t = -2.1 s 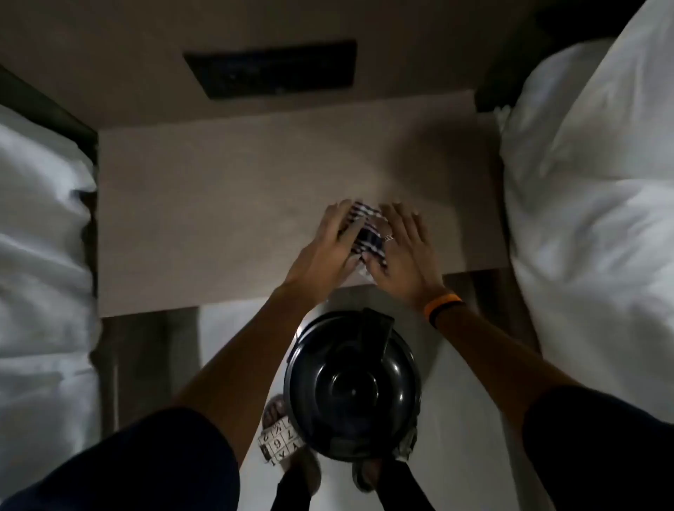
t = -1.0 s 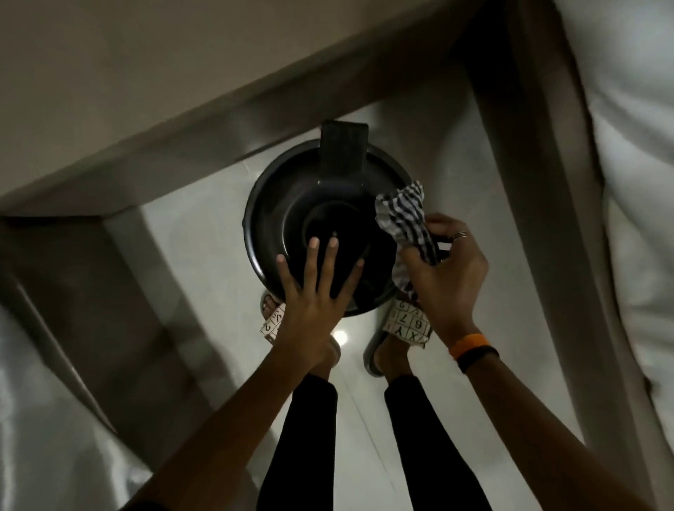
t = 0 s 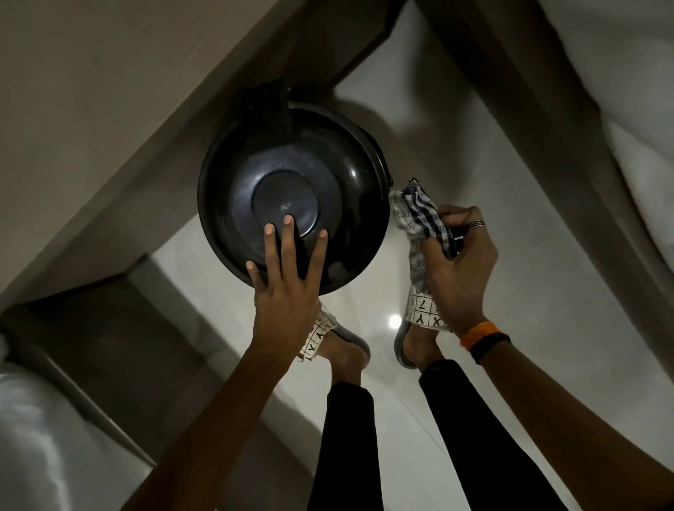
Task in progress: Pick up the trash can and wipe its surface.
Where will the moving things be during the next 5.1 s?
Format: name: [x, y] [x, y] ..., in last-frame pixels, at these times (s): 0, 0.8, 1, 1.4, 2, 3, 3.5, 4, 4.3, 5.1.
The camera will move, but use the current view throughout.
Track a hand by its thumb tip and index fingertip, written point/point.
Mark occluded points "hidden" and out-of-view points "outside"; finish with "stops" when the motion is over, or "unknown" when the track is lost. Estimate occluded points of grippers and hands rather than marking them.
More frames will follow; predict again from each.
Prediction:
black and white checkered cloth: [421, 223] [345, 217] [346, 196] [398, 234] [401, 220] [353, 193] [309, 200] [358, 218] [345, 237] [323, 211]
dark pedal trash can with black lid: [294, 197] [357, 248] [351, 252] [327, 267] [316, 211] [301, 242] [289, 255] [292, 254] [297, 236] [321, 220]
left hand: [316, 293]/[310, 228] [320, 287]/[276, 237] [314, 277]/[278, 241] [305, 285]/[269, 219] [320, 276]/[287, 196] [306, 307]/[237, 234] [293, 310]/[228, 273] [293, 270]/[232, 225] [285, 247]/[261, 187] [286, 213]/[265, 161]
right hand: [422, 235]/[432, 227] [353, 239]/[355, 204] [354, 202]/[354, 177] [400, 237]/[396, 227] [402, 245]/[407, 224] [347, 204]/[341, 183] [314, 202]/[310, 186] [355, 225]/[357, 203] [349, 243]/[354, 217] [311, 230]/[313, 199]

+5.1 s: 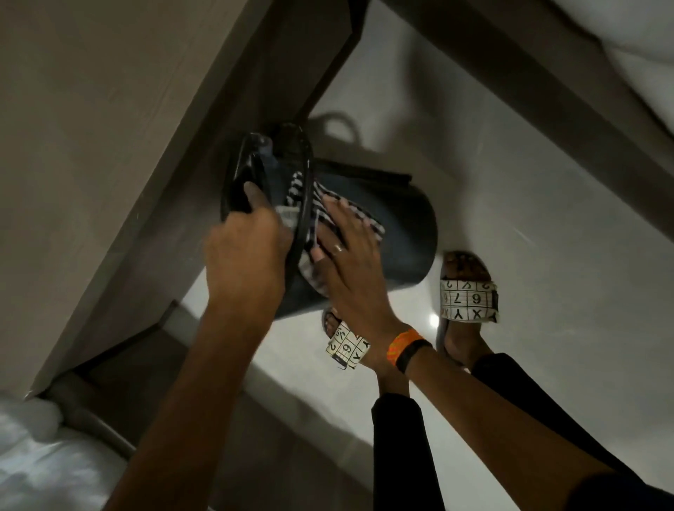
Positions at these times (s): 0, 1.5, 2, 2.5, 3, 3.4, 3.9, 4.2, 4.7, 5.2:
black and white checkered cloth: [324, 223] [393, 209] [403, 224] [417, 225] [381, 262] [418, 259] [376, 213] [347, 251] [347, 254] [393, 219]
dark pedal trash can with black lid: [321, 232] [340, 232] [357, 247] [349, 241] [350, 243] [343, 242] [350, 271] [362, 283] [367, 305] [368, 302]
left hand: [286, 233]/[255, 186] [336, 273]/[289, 233] [343, 223]/[299, 172] [372, 257]/[315, 217] [347, 265]/[300, 191] [341, 272]/[322, 225] [354, 327]/[353, 313] [372, 360]/[377, 355] [383, 405]/[399, 381] [395, 416]/[357, 352]
right hand: [316, 245]/[312, 213] [401, 223]/[400, 196] [413, 245]/[416, 216] [422, 254]/[413, 220] [385, 311]/[373, 281] [439, 272]/[411, 247] [398, 206]/[388, 189] [347, 262]/[332, 241] [367, 245]/[355, 232] [390, 216]/[384, 205]

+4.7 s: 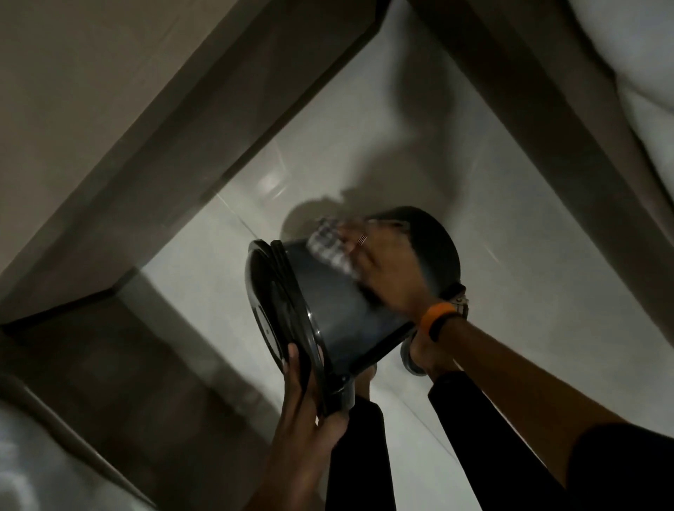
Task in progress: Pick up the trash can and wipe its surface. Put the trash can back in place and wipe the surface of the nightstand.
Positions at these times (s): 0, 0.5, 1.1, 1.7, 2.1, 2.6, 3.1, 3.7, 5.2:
black and white checkered cloth: [335, 244] [387, 218] [406, 243] [323, 184] [327, 220] [374, 226] [348, 210] [338, 227] [405, 242]
dark pedal trash can with black lid: [350, 299] [351, 297] [344, 264] [302, 236] [290, 250] [297, 266] [302, 278] [286, 277] [294, 255]
left hand: [352, 403]/[372, 380] [362, 415]/[332, 346] [336, 261]/[271, 219] [267, 254]/[263, 217] [277, 326]/[293, 328] [299, 387]/[317, 374] [346, 356]/[298, 313] [305, 268]/[286, 208] [344, 356]/[340, 289]
right hand: [358, 239]/[347, 224] [385, 214]/[379, 202] [413, 248]/[416, 226] [319, 216]/[314, 181] [325, 221]/[324, 185] [373, 226]/[369, 208] [348, 210]/[341, 205] [332, 215]/[332, 205] [401, 241]/[398, 222]

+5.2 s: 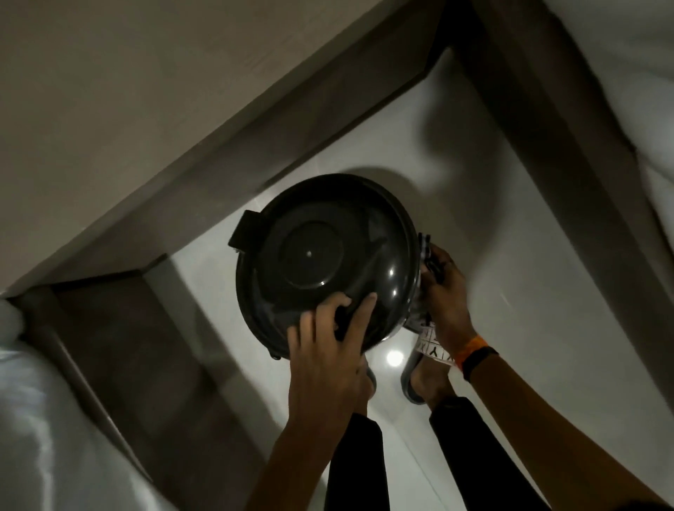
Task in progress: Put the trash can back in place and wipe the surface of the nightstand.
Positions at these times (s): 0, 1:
black and white checkered cloth: [425, 269] [291, 155]
dark pedal trash can with black lid: [327, 263] [293, 261]
left hand: [355, 364]/[364, 300] [283, 208]/[239, 158]
right hand: [422, 267]/[421, 249] [325, 163]/[297, 123]

